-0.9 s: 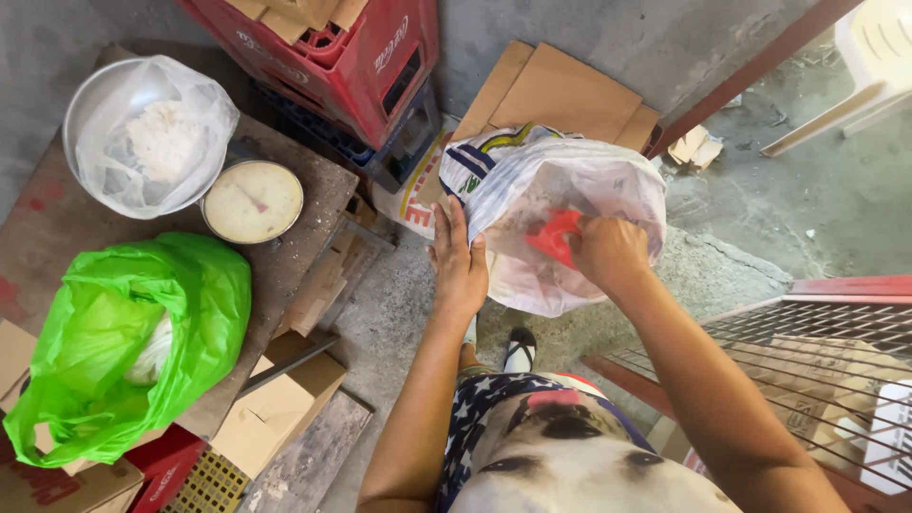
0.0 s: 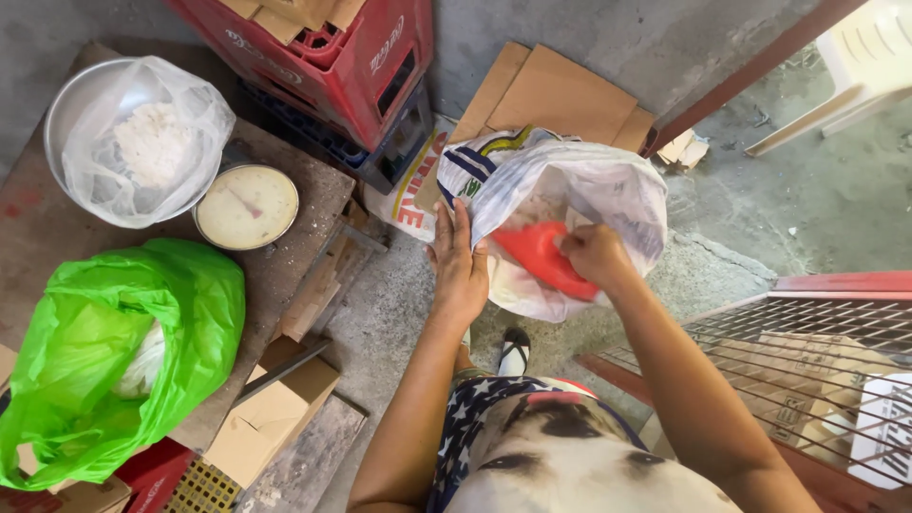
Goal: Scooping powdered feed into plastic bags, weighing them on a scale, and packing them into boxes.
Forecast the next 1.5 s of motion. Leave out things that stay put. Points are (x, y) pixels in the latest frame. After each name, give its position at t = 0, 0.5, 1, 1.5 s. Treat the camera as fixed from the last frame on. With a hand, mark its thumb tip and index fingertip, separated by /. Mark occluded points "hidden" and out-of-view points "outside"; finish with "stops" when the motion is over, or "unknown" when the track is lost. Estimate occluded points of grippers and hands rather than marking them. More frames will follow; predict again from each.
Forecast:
red plastic scoop: (544, 256) (561, 242) (564, 240) (558, 218)
right hand: (560, 240)/(565, 245) (571, 242)/(587, 236) (572, 240)/(586, 237) (566, 228)/(580, 224)

